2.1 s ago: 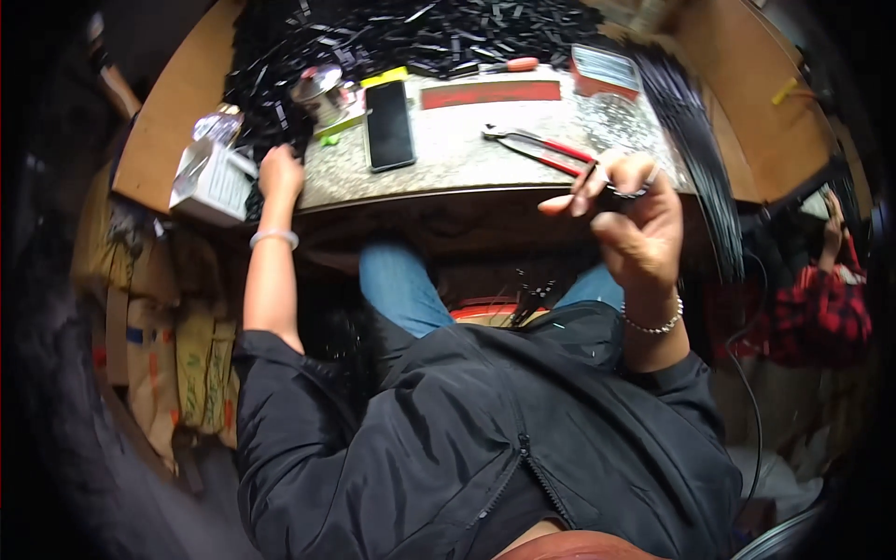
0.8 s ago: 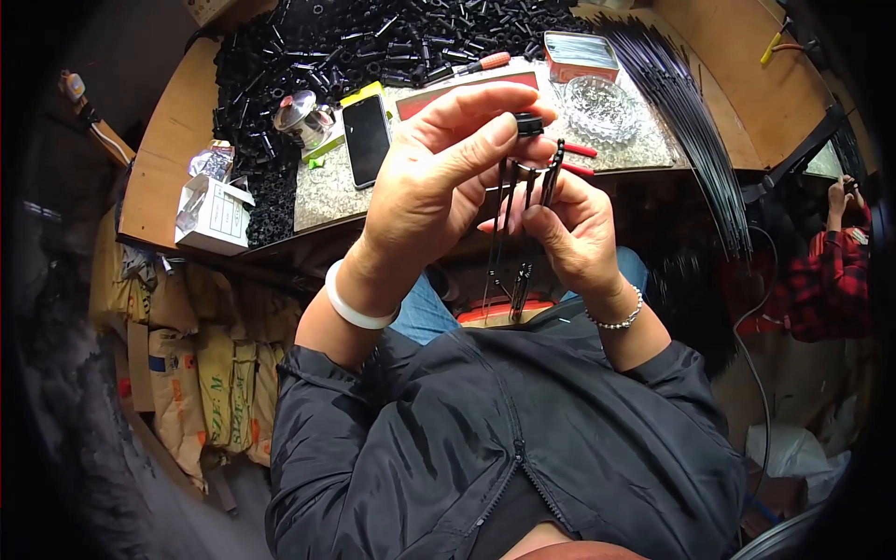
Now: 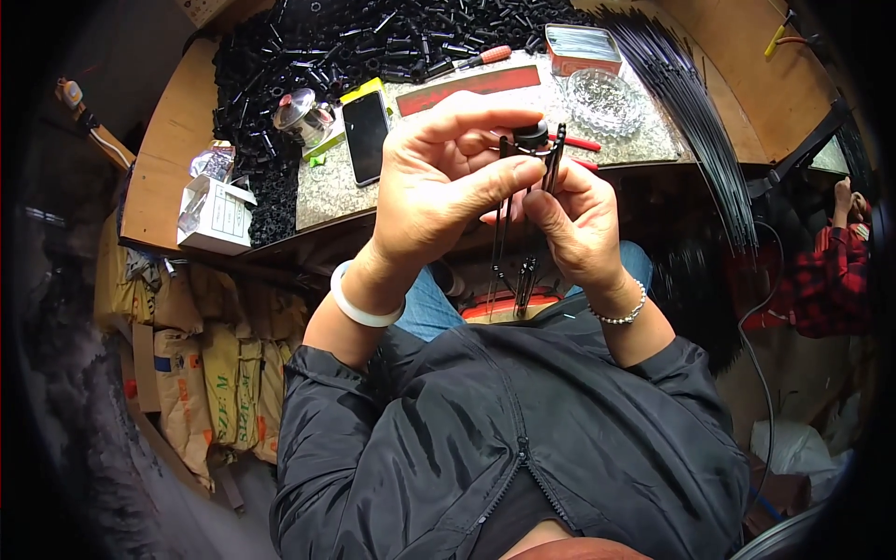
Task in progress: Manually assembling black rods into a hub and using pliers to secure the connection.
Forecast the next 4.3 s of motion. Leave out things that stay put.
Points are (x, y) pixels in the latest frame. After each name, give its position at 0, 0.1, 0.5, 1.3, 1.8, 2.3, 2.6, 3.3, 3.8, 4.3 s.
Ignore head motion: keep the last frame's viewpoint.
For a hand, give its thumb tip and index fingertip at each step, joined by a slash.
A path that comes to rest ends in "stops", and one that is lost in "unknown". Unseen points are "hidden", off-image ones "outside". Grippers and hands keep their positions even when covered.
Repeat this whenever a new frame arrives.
red-handled pliers: (575, 150) (575, 150) (575, 150) (575, 150) (575, 150) (575, 150) (575, 150) (575, 150) (516, 139) (545, 181)
bundle of black umbrella ribs: (526, 224) (525, 225) (519, 226) (522, 248) (506, 257) (479, 161) (470, 167) (456, 226) (407, 208) (419, 183)
black plastic hub: (531, 134) (532, 136) (531, 148) (515, 139) (498, 162) (469, 128) (464, 142) (454, 205) (396, 180) (413, 152)
thin silver wire: hidden hidden hidden (469, 183) (520, 166) (505, 132) (493, 158) (449, 173) (423, 183) (437, 151)
left hand: (525, 170)/(530, 107) (530, 175)/(532, 107) (525, 179)/(537, 130) (519, 162)/(526, 103) (519, 188)/(523, 144) (501, 149)/(487, 51) (489, 151)/(447, 53) (492, 183)/(497, 149) (427, 150)/(451, 136) (436, 128)/(453, 113)
right hand: (532, 199)/(515, 188) (531, 199)/(517, 188) (544, 187)/(519, 182) (509, 194)/(520, 191) (521, 205)/(519, 169) (476, 193)/(461, 191) (472, 203)/(470, 182) (489, 218)/(497, 205) (547, 160)/(555, 146) (584, 213)/(584, 181)

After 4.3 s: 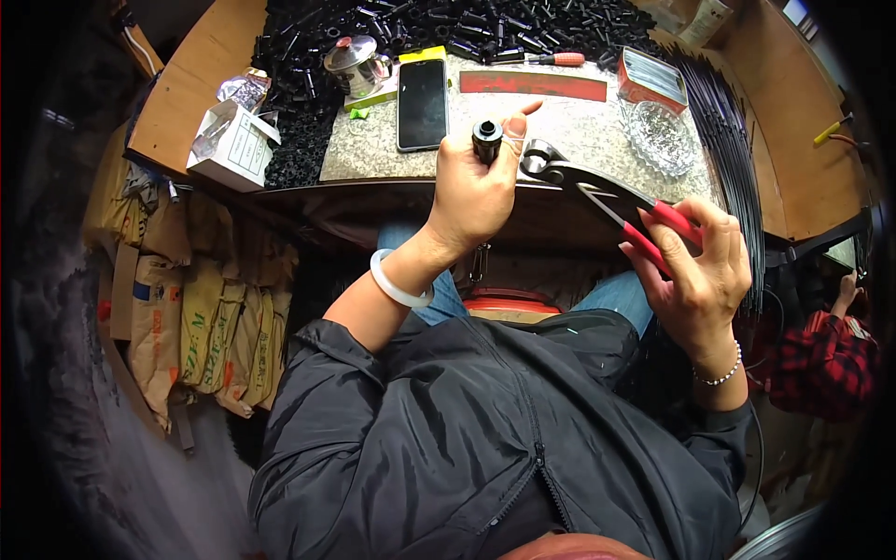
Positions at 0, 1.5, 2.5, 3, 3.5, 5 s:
red-handled pliers: (613, 204) (587, 270) (636, 161) (657, 125) (656, 121) (583, 371)
bundle of black umbrella ribs: (484, 168) (513, 204) (493, 198) (522, 201) (527, 207) (547, 228)
black plastic hub: (487, 134) (518, 177) (489, 173) (524, 174) (529, 180) (548, 201)
thin silver wire: (512, 141) (556, 195) hidden hidden hidden hidden
left hand: (521, 119)/(537, 108) (562, 169)/(574, 151) (544, 157)/(561, 145) (568, 162)/(585, 150) (575, 169)/(590, 159) (603, 198)/(619, 191)
right hand: (638, 245)/(652, 217) (601, 341)/(585, 302) (659, 186)/(658, 176) (671, 147)/(686, 141) (675, 144)/(681, 139) (564, 239)/(593, 221)

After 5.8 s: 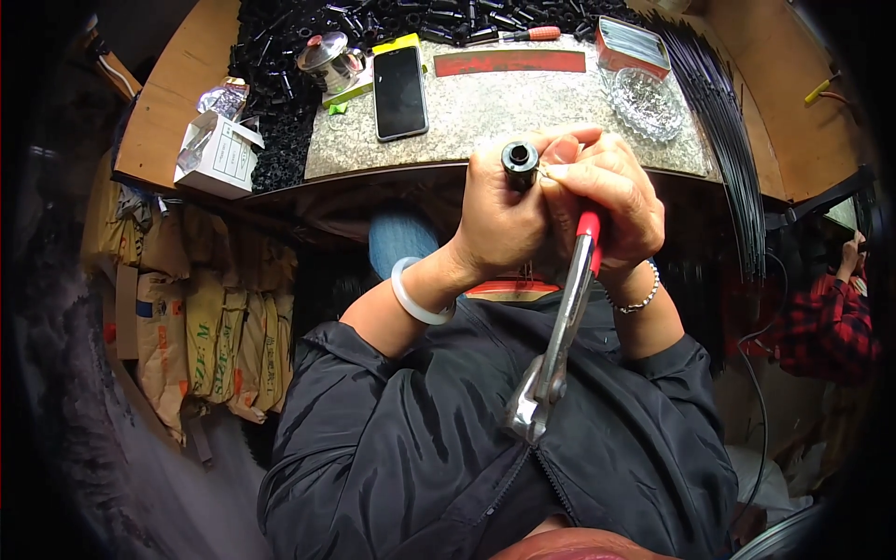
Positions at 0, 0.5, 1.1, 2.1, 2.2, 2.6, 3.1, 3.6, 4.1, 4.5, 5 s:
red-handled pliers: (564, 322) (548, 55) (569, 158) (568, 118) (571, 122) (590, 124) stops
bundle of black umbrella ribs: (521, 185) (480, 145) (481, 232) (465, 229) (485, 258) (548, 149) (265, 281) hidden hidden hidden hidden
black plastic hub: (519, 157) (468, 116) (462, 112) (408, 70) (455, 102) (584, 30) hidden hidden hidden hidden hidden
bundle of black umbrella ribs: hidden hidden hidden hidden hidden hidden hidden hidden hidden (734, 167) (774, 139)
left hand: (573, 153)/(591, 140) (520, 101)/(549, 108) (504, 95)/(529, 93) (471, 63)/(498, 57) (510, 89)/(530, 87) (530, 231)/(524, 218) (291, 314)/(263, 304) (383, 350)/(361, 335) (414, 249)/(409, 255) (442, 252)/(436, 255) (454, 253)/(450, 254)
right hand: (538, 202)/(557, 169) (557, 150)/(539, 106) (616, 213)/(599, 194) (593, 157)/(593, 127) (590, 152)/(596, 124) (588, 165)/(594, 136) (607, 175)/(609, 156) (633, 163)/(637, 148) (754, 156)/(762, 172) (729, 158)/(734, 171) (775, 155)/(779, 163)

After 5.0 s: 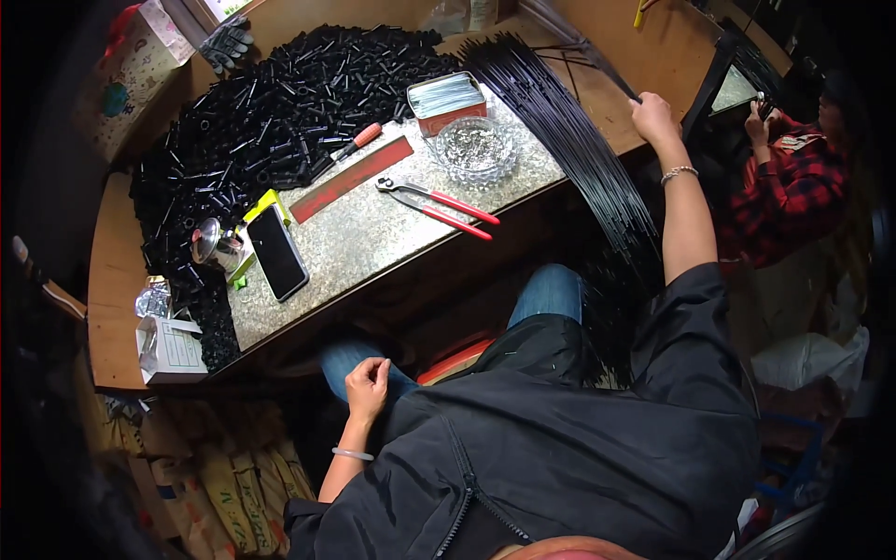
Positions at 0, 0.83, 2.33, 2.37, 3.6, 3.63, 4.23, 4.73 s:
bundle of black umbrella ribs: (623, 87) (358, 187) (346, 220) (347, 221) (358, 241) (356, 238) (334, 232) (364, 202)
left hand: (386, 361)/(383, 363) (368, 160)/(228, 129) (357, 204)/(340, 179) (360, 206)/(343, 179) (364, 204)/(324, 137) (366, 206)/(321, 137) (325, 197)/(327, 162) (326, 185)/(337, 161)
right hand: (630, 101)/(639, 105) (457, 288)/(430, 242) (420, 278)/(407, 232) (416, 269)/(405, 226) (409, 237)/(385, 244) (408, 241)/(382, 248) (451, 308)/(425, 306) (469, 310)/(468, 325)

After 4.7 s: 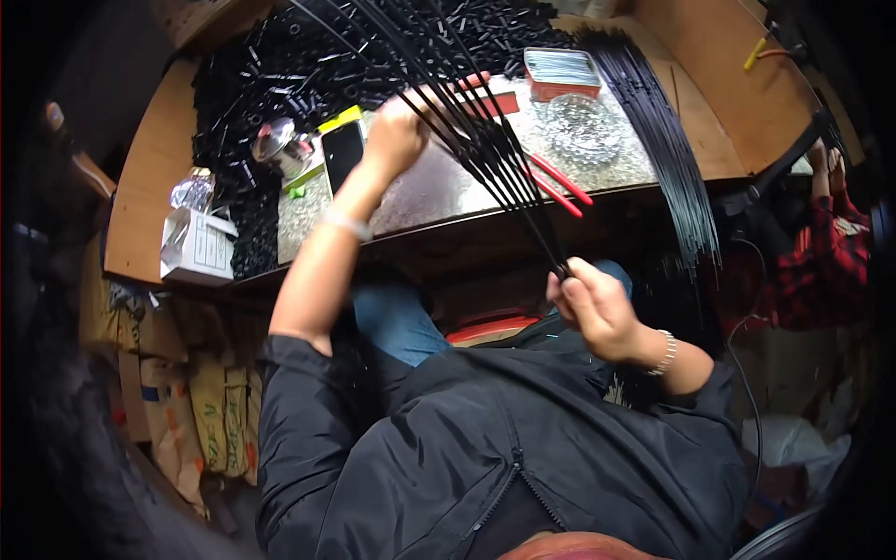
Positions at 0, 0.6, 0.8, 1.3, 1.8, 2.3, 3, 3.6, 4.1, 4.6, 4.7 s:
bundle of black umbrella ribs: (476, 140) (445, 172) (446, 184) (447, 183) (461, 194) (462, 193) (464, 196) (466, 199) (465, 194) stops
left hand: (428, 115)/(447, 95) (474, 208)/(487, 189) (473, 231)/(494, 209) (470, 245)/(495, 215) (488, 239)/(516, 211) (486, 232)/(518, 212) unknown
right hand: (561, 276)/(551, 292) (505, 260)/(508, 245) (655, 129)/(659, 127) (669, 120)/(676, 127) (569, 75)/(572, 68) (550, 69)/(552, 66) (464, 95)/(465, 93) (457, 100)/(461, 98) (460, 102)/(462, 100) (457, 101)/(453, 97) (457, 101)/(453, 98)

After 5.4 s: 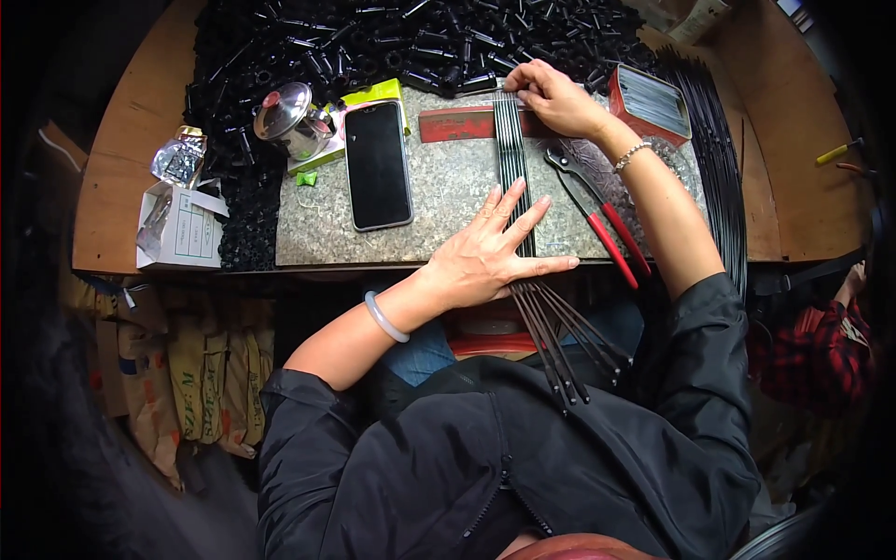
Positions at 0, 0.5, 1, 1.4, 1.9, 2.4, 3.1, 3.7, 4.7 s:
bundle of black umbrella ribs: (517, 224) (513, 218) (506, 209) (509, 211) (507, 211) (516, 225) stops
left hand: (519, 266)/(576, 259) (527, 272)/(573, 257) (523, 283)/(564, 258) (511, 277)/(551, 251) (517, 279)/(557, 252) (522, 271)/(576, 254) stops
right hand: (518, 94)/(508, 86) (640, 101)/(644, 95) (640, 110)/(638, 103) (642, 78)/(643, 76) (570, 81)/(568, 74) (527, 94)/(529, 93) (523, 94)/(527, 95) (513, 93)/(509, 92) (516, 67)/(510, 54)

